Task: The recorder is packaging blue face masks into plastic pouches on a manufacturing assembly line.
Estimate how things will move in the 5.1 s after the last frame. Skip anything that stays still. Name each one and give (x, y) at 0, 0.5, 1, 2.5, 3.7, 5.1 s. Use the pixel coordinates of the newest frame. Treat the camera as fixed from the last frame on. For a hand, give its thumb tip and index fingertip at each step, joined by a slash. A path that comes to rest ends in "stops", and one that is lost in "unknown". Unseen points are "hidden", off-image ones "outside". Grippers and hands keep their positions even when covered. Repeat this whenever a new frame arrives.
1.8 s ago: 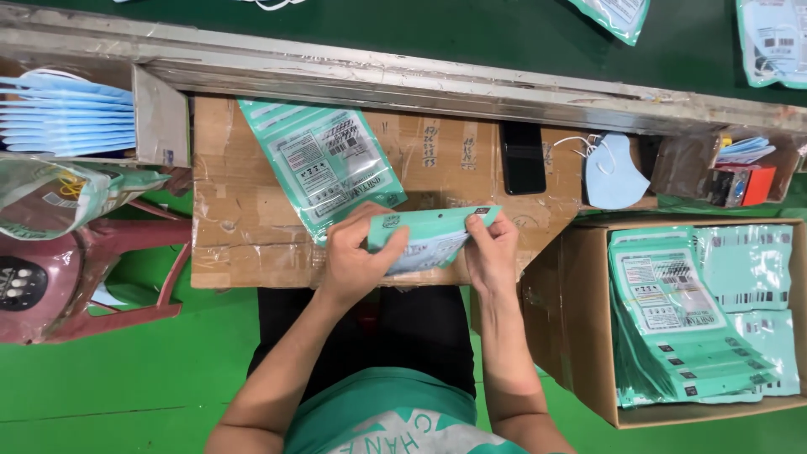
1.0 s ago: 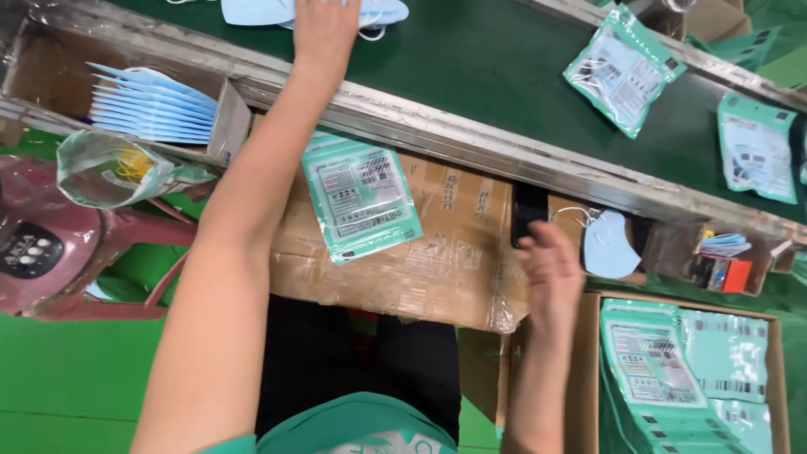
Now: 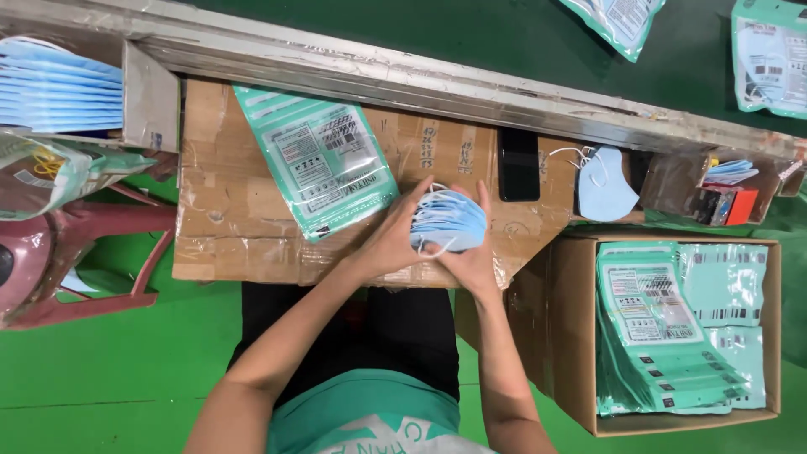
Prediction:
stack of blue face masks: (448, 221) (460, 211) (389, 220) (383, 192) (421, 265) (430, 270)
green plastic mask pouch: (332, 170) (332, 170) (333, 156) (302, 136) (470, 267) (465, 271)
left hand: (444, 253)/(423, 172) (419, 224)/(415, 187) (361, 216)/(370, 195) (355, 198)/(347, 181) (380, 223)/(376, 213) (408, 234)/(405, 219)
right hand: (427, 247)/(479, 181) (480, 221)/(485, 201) (414, 209)/(412, 197) (401, 212)/(403, 197) (489, 237)/(492, 232) (460, 274)/(456, 259)

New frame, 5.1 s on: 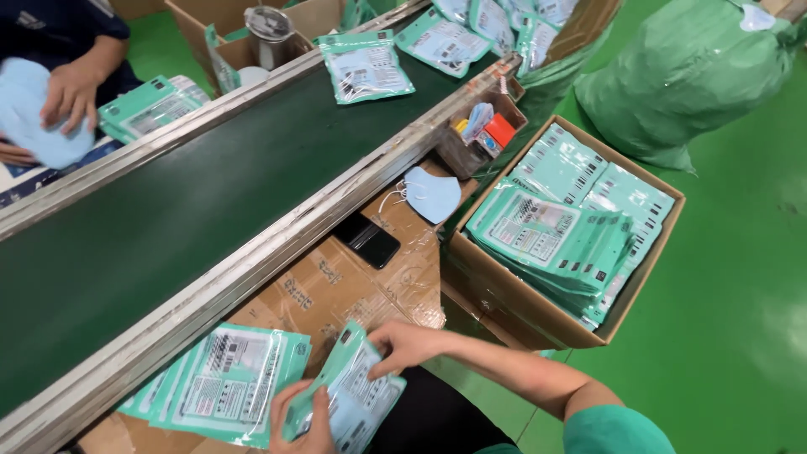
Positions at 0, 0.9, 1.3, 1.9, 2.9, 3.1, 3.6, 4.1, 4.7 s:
stack of blue face masks: hidden outside outside outside outside outside (21, 279) (119, 266) (330, 340)
left hand: (319, 391)/(305, 385) (358, 379)/(348, 370) (355, 377)/(345, 370) (357, 379)/(345, 373) (326, 398)/(304, 385) (283, 428)/(233, 420) (122, 319)/(46, 281) (127, 294)/(118, 278) (344, 377)/(280, 349)
right hand: (374, 376)/(365, 367) (322, 342)/(316, 338) (320, 339)/(314, 338) (320, 339)/(315, 340) (319, 341)/(313, 342) (319, 339)/(315, 340) (320, 337)/(316, 339) (329, 328)/(322, 311) (341, 371)/(318, 321)

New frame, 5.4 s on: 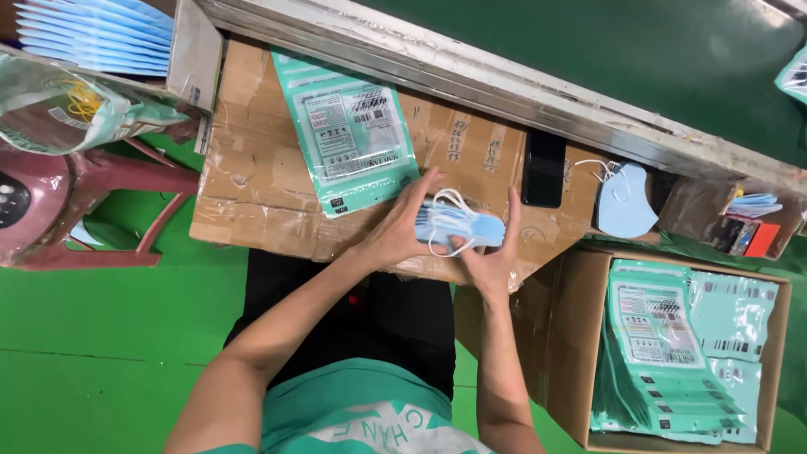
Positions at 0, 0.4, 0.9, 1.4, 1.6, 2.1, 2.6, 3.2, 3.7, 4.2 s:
stack of blue face masks: (459, 226) (460, 214) (435, 191) (410, 223) (426, 210) (424, 188) (431, 177) (487, 291) outside outside
green plastic mask pouch: (356, 143) (356, 143) (358, 125) (373, 151) (389, 147) (378, 135) (430, 169) (514, 305) outside outside
left hand: (449, 254)/(434, 166) (441, 229)/(439, 169) (375, 179)/(384, 165) (391, 184)/(394, 177) (420, 212)/(419, 205) (401, 196)/(396, 180) (444, 274)/(446, 262) (445, 286)/(443, 276) outside outside
right hand: (445, 238)/(513, 187) (450, 229)/(486, 186) (461, 185)/(460, 169) (422, 206)/(433, 200) (437, 199)/(447, 187) (441, 204)/(443, 189) (448, 213)/(453, 204) (558, 291)/(606, 269) outside outside

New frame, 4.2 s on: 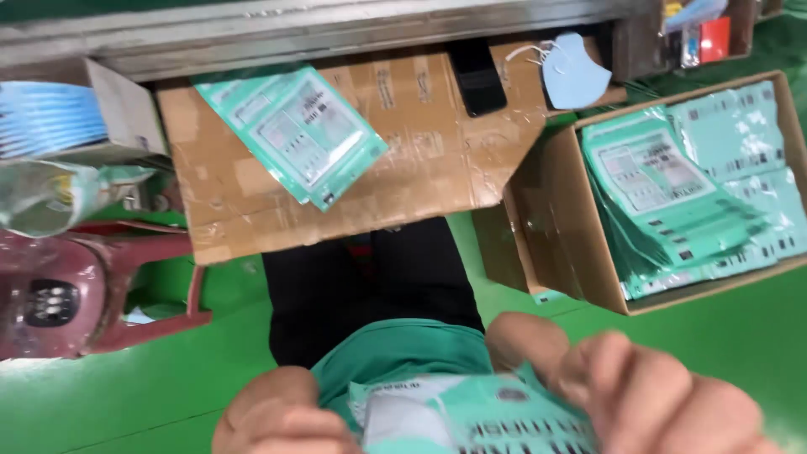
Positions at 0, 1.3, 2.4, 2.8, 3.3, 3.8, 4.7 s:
stack of blue face masks: (444, 424) (406, 205) hidden hidden hidden hidden hidden
green plastic mask pouch: (467, 416) (402, 198) hidden hidden hidden hidden hidden
stack of blue face masks: outside outside (378, 149) (397, 176) (439, 147) (361, 186) (353, 146)
green plastic mask pouch: (315, 135) (315, 135) (315, 135) (315, 135) (302, 141) (301, 128) (292, 105)
left hand: (343, 437)/(343, 426) (376, 155)/(361, 134) (399, 205)/(351, 118) (422, 211)/(385, 142) (347, 192)/(346, 172) (343, 179)/(339, 170) (348, 168)/(340, 158)
right hand: (594, 361)/(619, 391) (440, 209)/(438, 178) (414, 182)/(435, 125) (403, 206)/(444, 136) (467, 154)/(467, 136) (388, 177)/(387, 170) (391, 178)/(381, 165)

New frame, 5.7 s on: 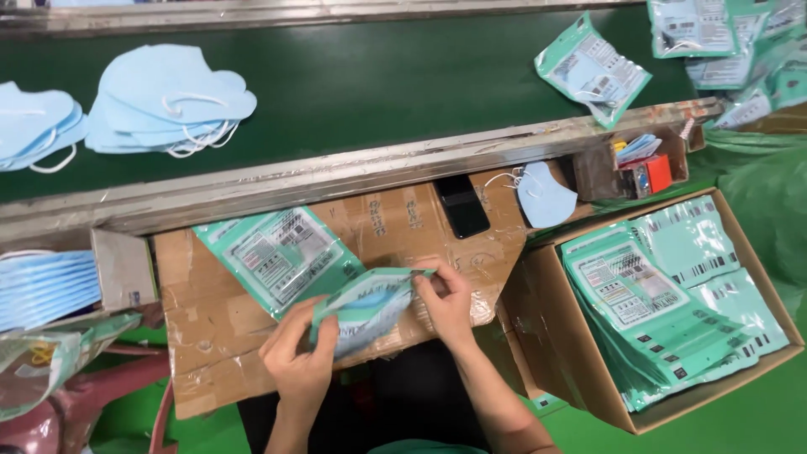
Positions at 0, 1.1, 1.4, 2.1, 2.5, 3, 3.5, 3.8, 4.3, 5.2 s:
stack of blue face masks: (371, 315) (380, 347) (388, 351) hidden hidden hidden hidden hidden hidden hidden
green plastic mask pouch: (366, 310) (389, 336) (397, 338) hidden hidden hidden hidden hidden hidden hidden
stack of blue face masks: (170, 98) (170, 98) (170, 98) (120, 108) (345, 189) (387, 292) (392, 288) (391, 278) (393, 277) (412, 254)
left hand: (328, 314)/(324, 306) (355, 326)/(355, 320) (372, 331)/(368, 324) (165, 137)/(146, 90) (320, 198)/(326, 182) (386, 316)/(349, 260) (387, 306)/(347, 256) (390, 308)/(346, 252) (392, 302)/(356, 249) (304, 294)/(304, 280)
right hand: (415, 278)/(415, 267) (391, 314)/(393, 310) (393, 325)/(391, 317) (521, 224)/(514, 214) (431, 245)/(444, 213) (387, 308)/(410, 243) (385, 309)/(405, 240) (391, 294)/(416, 232) (388, 307)/(417, 225) (429, 251)/(431, 230)

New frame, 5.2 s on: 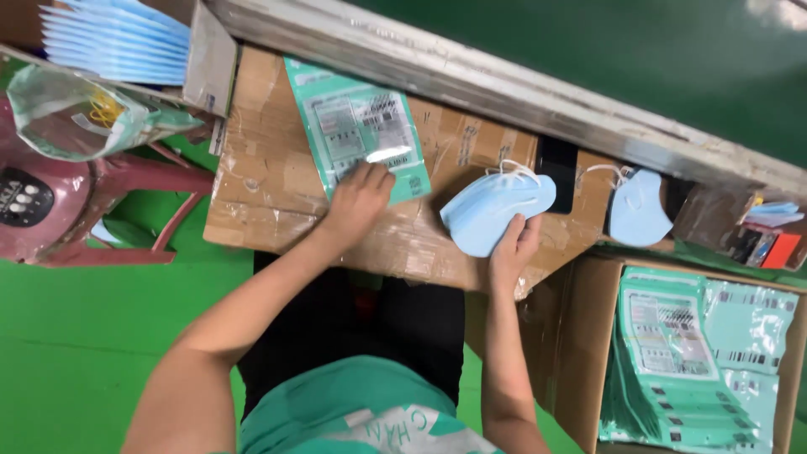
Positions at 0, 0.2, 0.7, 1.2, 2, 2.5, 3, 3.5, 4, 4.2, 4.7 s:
stack of blue face masks: (496, 209) (441, 202) (415, 223) (429, 213) (433, 198) (433, 256) (444, 252) (434, 241) hidden hidden hidden
green plastic mask pouch: (366, 141) (366, 135) (375, 145) (434, 160) (428, 196) (431, 248) (441, 244) (420, 239) hidden hidden hidden
stack of blue face masks: outside outside outside outside outside outside outside outside outside outside (543, 193)
left hand: (380, 190)/(387, 177) (382, 186)/(389, 170) (397, 182)/(397, 179) (405, 204)/(397, 176) (442, 242)/(453, 216) (410, 204)/(407, 203) (426, 219)/(422, 212) (441, 235)/(434, 227) (462, 22)/outside outside (468, 227)/(483, 174)
right hand: (516, 216)/(527, 196) (468, 197)/(469, 178) (429, 210)/(436, 205) (454, 205)/(460, 200) (457, 229)/(466, 213) (503, 222)/(504, 218) (482, 226)/(483, 228) (457, 245)/(459, 238) outside/(804, 210) (626, 209)/(621, 199) (501, 218)/(538, 177)

